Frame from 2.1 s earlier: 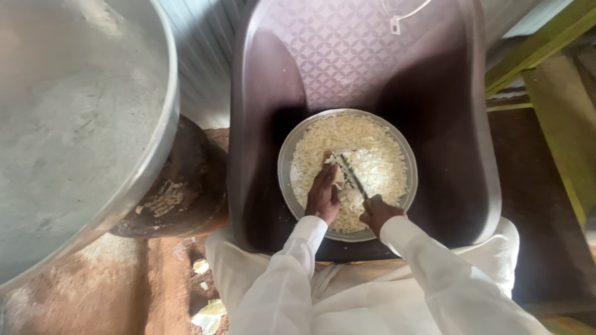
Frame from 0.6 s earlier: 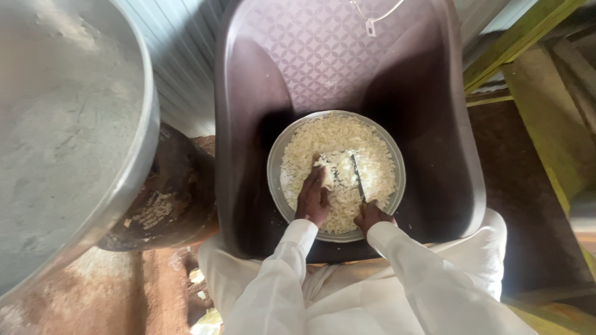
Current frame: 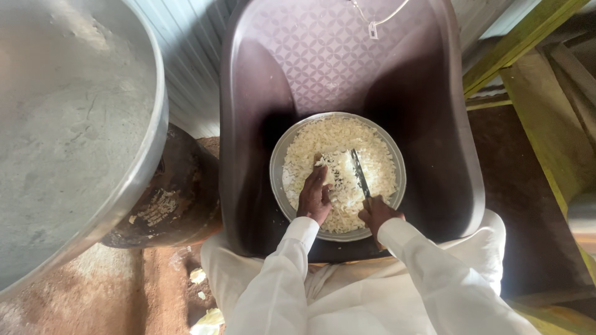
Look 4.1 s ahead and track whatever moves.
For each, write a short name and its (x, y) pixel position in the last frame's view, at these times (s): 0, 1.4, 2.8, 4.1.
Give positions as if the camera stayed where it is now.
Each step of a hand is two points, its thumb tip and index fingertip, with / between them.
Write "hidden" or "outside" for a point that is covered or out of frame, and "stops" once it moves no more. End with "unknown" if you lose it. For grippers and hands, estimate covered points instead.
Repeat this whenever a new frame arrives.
chunk of white cabbage: (329, 173) (334, 173) (343, 168) (337, 172)
left hand: (321, 187)/(326, 167) (328, 187)/(330, 167) (337, 179)/(339, 157) (334, 178)/(336, 161)
right hand: (361, 213)/(372, 210) (360, 211)/(366, 210) (353, 208)/(358, 205) (353, 212)/(361, 213)

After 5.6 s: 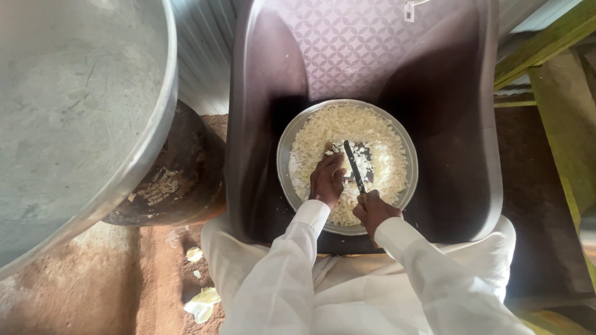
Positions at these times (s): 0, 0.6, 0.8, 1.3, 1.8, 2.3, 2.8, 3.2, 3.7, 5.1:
right hand: (355, 206)/(366, 208) (348, 204)/(362, 199) (352, 215)/(365, 208) (351, 210)/(364, 206) (349, 201)/(369, 186) (354, 213)/(367, 205) (350, 209)/(362, 205) (345, 204)/(362, 196) (349, 215)/(359, 205) (345, 207)/(361, 198)

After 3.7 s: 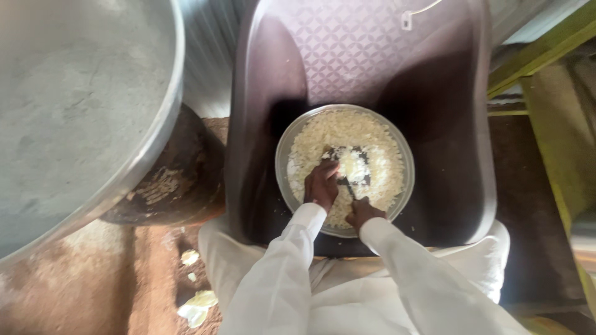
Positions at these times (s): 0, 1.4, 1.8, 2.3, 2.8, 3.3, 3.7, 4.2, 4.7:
knife with dark blade: (351, 191) (348, 187) (353, 185) (349, 186) (344, 183) (345, 188) (356, 191) (362, 187) (367, 188)
left hand: (335, 170)/(338, 164) (336, 170)/(339, 166) (334, 173)/(337, 167) (334, 173)/(336, 167) (332, 173)/(335, 169) (335, 173)/(336, 169) (333, 173)/(337, 162) (334, 184)/(346, 167) (338, 183)/(346, 168)
right hand: (347, 217)/(357, 208) (343, 210)/(359, 201) (349, 210)/(358, 206) (344, 210)/(357, 204) (340, 208)/(355, 200) (340, 210)/(354, 202) (356, 219)/(353, 210) (357, 216)/(368, 212) (361, 216)/(372, 214)

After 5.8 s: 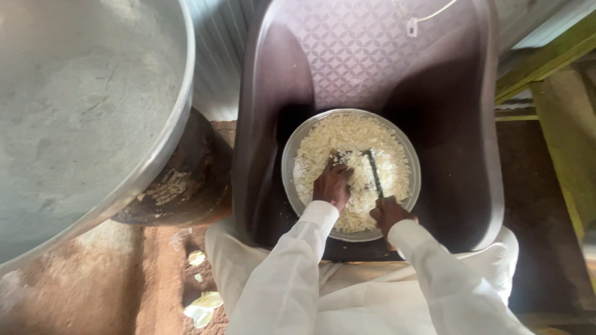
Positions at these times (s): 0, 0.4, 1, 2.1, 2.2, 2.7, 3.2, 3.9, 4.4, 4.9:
knife with dark blade: (379, 187) (378, 189) (365, 188) (370, 193) (370, 190) (370, 189) (370, 189) (366, 201) (370, 194) (364, 191)
left hand: (344, 186)/(350, 171) (344, 188)/(351, 171) (344, 179)/(349, 173) (351, 185)/(354, 174) (348, 182)/(351, 173) (350, 179)/(352, 175) (348, 179)/(352, 176) (348, 180)/(348, 157) (347, 177)/(349, 168) (345, 177)/(347, 173)
right hand: (374, 213)/(373, 208) (371, 213)/(380, 212) (362, 216)/(372, 212) (364, 217)/(379, 209) (370, 218)/(380, 214) (368, 217)/(377, 213) (367, 216)/(375, 212) (364, 225)/(376, 220) (365, 219)/(371, 219) (359, 216)/(368, 213)

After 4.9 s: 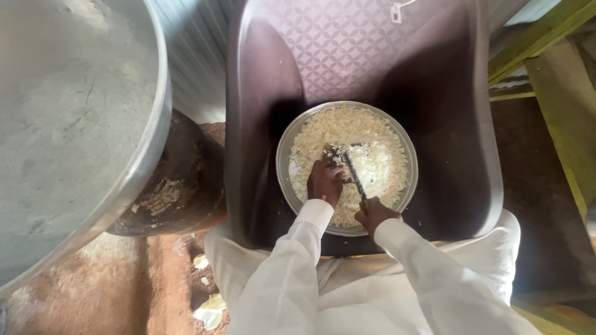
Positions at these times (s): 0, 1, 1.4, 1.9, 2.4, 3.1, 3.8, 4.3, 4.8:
knife with dark blade: (359, 187) (360, 187) (357, 190) (354, 190) (354, 194) (392, 200) (362, 186) stops
chunk of white cabbage: (342, 173) (343, 173) (343, 175) (341, 175) (339, 173) (354, 166) (346, 169) (341, 169) (340, 170)
left hand: (339, 174)/(341, 170) (335, 174)/(338, 173) (336, 172)/(340, 171) (338, 173)/(342, 173) (334, 173)/(336, 171) (362, 173)/(359, 158) (340, 166)/(343, 163) (334, 165)/(340, 162) (333, 167)/(335, 164)
right hand: (355, 213)/(365, 210) (358, 215)/(368, 211) (355, 218)/(362, 213) (352, 219)/(363, 214) (354, 219)/(366, 214) (387, 226)/(392, 224) (356, 206)/(364, 203) (360, 212)/(370, 209) (358, 212)/(365, 209)

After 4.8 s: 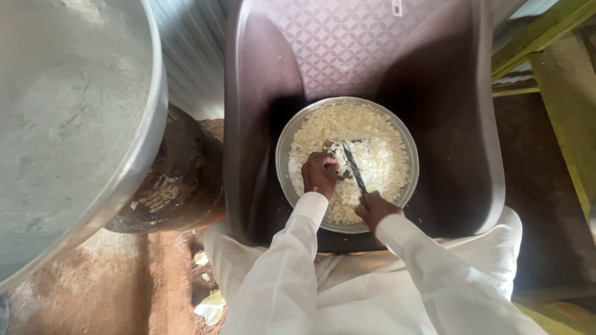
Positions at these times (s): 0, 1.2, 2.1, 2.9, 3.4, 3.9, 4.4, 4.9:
knife with dark blade: (359, 181) (353, 187) (361, 186) (372, 187) (357, 181) (354, 184) (374, 186) (365, 187)
left hand: (331, 164)/(333, 161) (329, 166)/(332, 164) (337, 162)/(342, 158) (337, 165)/(343, 152) (338, 161)/(344, 158) (332, 165)/(337, 157) (334, 161)/(344, 150) (343, 167)/(342, 161)
right hand: (356, 209)/(364, 205) (355, 214)/(368, 207) (360, 214)/(369, 210) (368, 211)/(373, 210) (353, 204)/(366, 200) (354, 207)/(367, 201) (371, 212)/(379, 210) (362, 212)/(370, 210)

